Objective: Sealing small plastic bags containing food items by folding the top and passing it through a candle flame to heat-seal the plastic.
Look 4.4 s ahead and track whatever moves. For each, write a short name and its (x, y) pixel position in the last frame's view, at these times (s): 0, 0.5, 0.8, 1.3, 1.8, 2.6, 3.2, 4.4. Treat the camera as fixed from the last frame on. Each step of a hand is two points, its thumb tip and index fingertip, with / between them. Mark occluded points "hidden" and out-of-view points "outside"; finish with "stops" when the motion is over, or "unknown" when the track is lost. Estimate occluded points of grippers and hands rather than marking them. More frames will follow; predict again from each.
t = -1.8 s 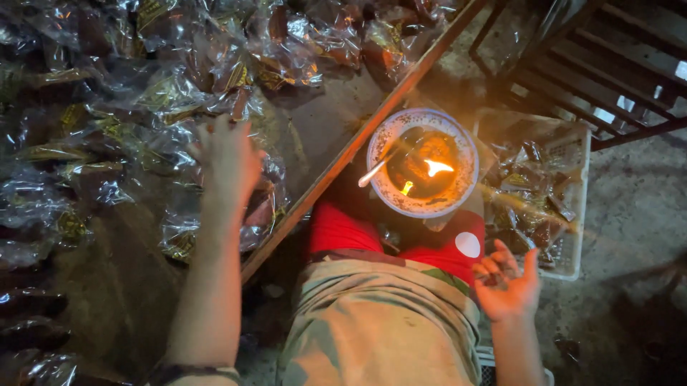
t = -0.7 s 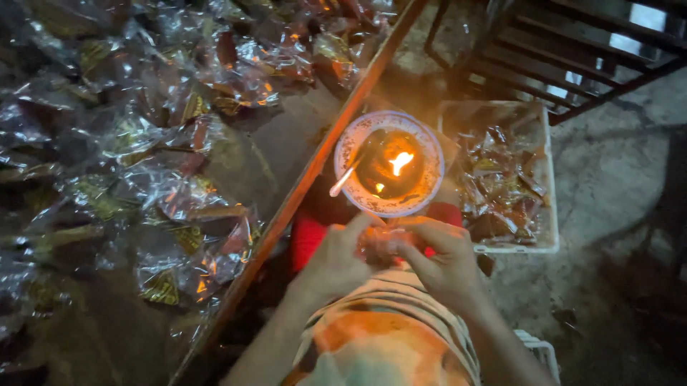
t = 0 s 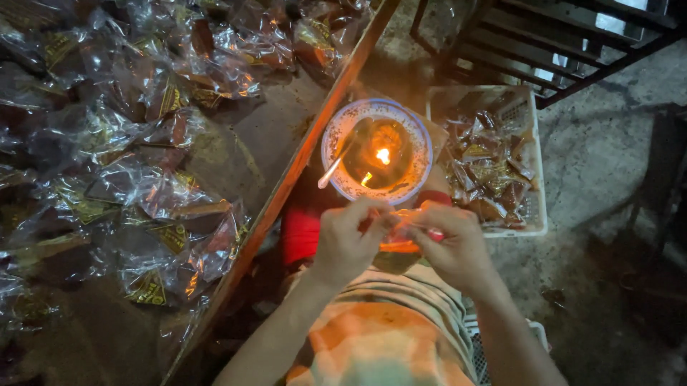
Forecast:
clear bag of brown food: (397, 233) (395, 223) (403, 218) (398, 217) (391, 213) (379, 198) (380, 201) hidden
left hand: (398, 218)/(393, 218) (369, 219)/(377, 216) (381, 220)/(384, 198) (376, 208)/(379, 209) (371, 199)/(366, 206) (394, 202)/(391, 215) (394, 185)/(395, 197) (228, 121)/(212, 105)
right hand: (397, 231)/(400, 231) (422, 232)/(431, 227) (441, 203)/(456, 183) (421, 216)/(429, 209) (425, 205)/(426, 195) (495, 180)/(511, 170) (417, 196)/(417, 193) (477, 214)/(453, 215)

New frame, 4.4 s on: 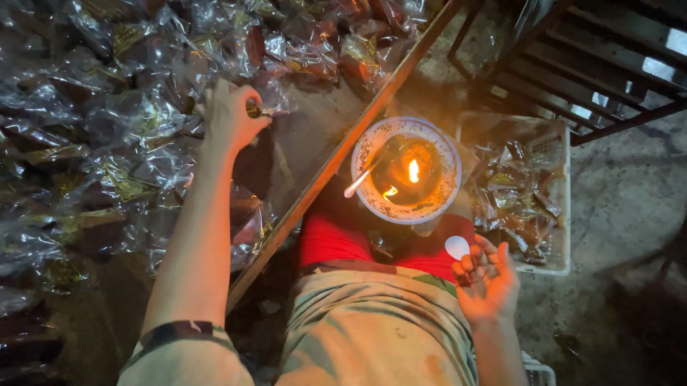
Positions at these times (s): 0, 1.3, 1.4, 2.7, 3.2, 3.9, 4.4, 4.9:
clear bag of brown food: (261, 105) (421, 257) (422, 257) (397, 218) (412, 251) (503, 237) hidden hidden
bunch of clear food bags: hidden hidden hidden hidden hidden hidden (359, 20) (318, 84)
left hand: (269, 121)/(257, 104) (405, 250)/(410, 240) (402, 247)/(414, 243) (408, 207)/(405, 211) (431, 276)/(427, 246) (356, 66)/(342, 33) outside (338, 77)/(322, 63)
right hand: (504, 243)/(478, 240) (456, 244)/(452, 235) (438, 270)/(428, 231) (475, 227)/(469, 220) (430, 235)/(432, 250) (500, 256)/(520, 255) unknown

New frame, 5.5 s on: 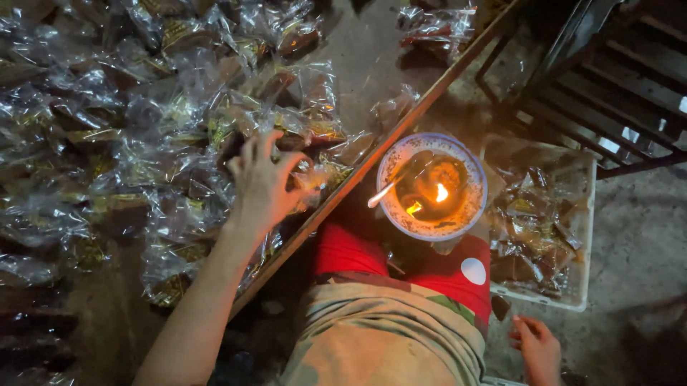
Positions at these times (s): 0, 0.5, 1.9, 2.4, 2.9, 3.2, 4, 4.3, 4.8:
clear bag of brown food: (306, 177) (297, 156) (438, 280) (455, 305) (445, 266) (445, 260) (446, 264) (432, 236) (431, 236)
left hand: (310, 192)/(303, 155) (312, 163)/(302, 147) (432, 288)/(449, 252) (445, 317)/(459, 270) (438, 264)/(433, 261) (442, 258)/(437, 256) (441, 273)/(452, 246) (441, 240)/(425, 244) (445, 224)/(432, 232)
right hand: (516, 318)/(515, 320) (502, 286)/(505, 278) (464, 309)/(477, 323) (465, 301)/(475, 314) (460, 272)/(473, 243) (474, 254)/(485, 236) (451, 251)/(461, 270) (506, 241)/(517, 257) (459, 226)/(456, 226)

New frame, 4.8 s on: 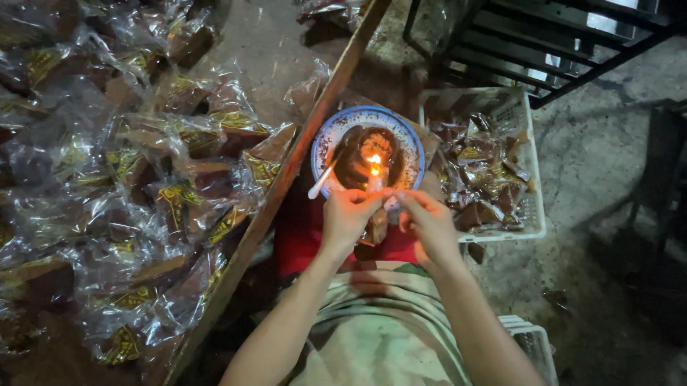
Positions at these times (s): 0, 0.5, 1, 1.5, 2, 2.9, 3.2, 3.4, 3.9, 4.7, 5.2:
clear bag of brown food: (375, 212) (378, 232) hidden hidden hidden hidden hidden hidden hidden hidden hidden
clear bag of brown food: (274, 144) (274, 144) (270, 147) (270, 142) (350, 229) (410, 247) (397, 236) (405, 236) (388, 242) (374, 209) (376, 219)
left hand: (385, 197)/(376, 208) (380, 252)/(383, 219) (265, 184)/(273, 155) (276, 161)/(258, 148) (338, 240)/(344, 220) (396, 268)/(388, 255) (386, 246)/(378, 237) (387, 252)/(383, 229) (364, 226)/(360, 229) (381, 191)/(380, 205) (386, 203)/(386, 210)
right hand: (398, 194)/(396, 195) (386, 231)/(387, 230) (489, 212)/(453, 212) (444, 217)/(429, 217) (374, 246)/(375, 214) (439, 207)/(436, 216) (419, 235)/(438, 212) (437, 223)/(433, 228) (418, 235)/(424, 245) (422, 222)/(427, 230) (395, 204)/(394, 206)

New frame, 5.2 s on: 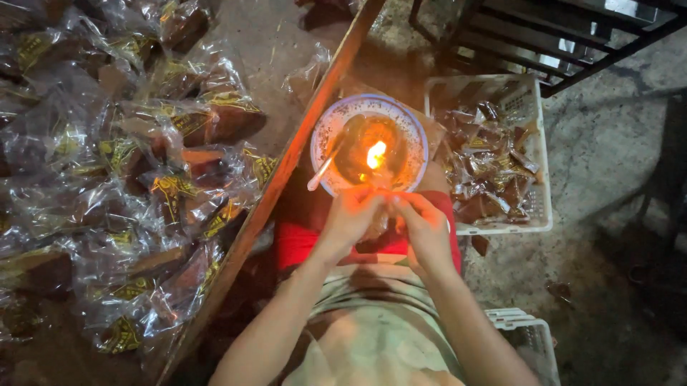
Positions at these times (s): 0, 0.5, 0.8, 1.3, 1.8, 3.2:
clear bag of brown food: (377, 212) (384, 236) (443, 215) hidden hidden hidden
clear bag of brown food: hidden hidden hidden (133, 109) (353, 229) (394, 255)
left hand: (387, 197)/(387, 203) (390, 255)/(393, 210) (357, 199)/(357, 166) (138, 103)/(128, 103) (339, 214)/(337, 192) (374, 245)/(378, 249)
right hand: (397, 198)/(396, 200) (402, 235)/(409, 237) (452, 217)/(442, 213) (450, 221)/(443, 218) (369, 228)/(370, 214) (393, 254)/(405, 238)

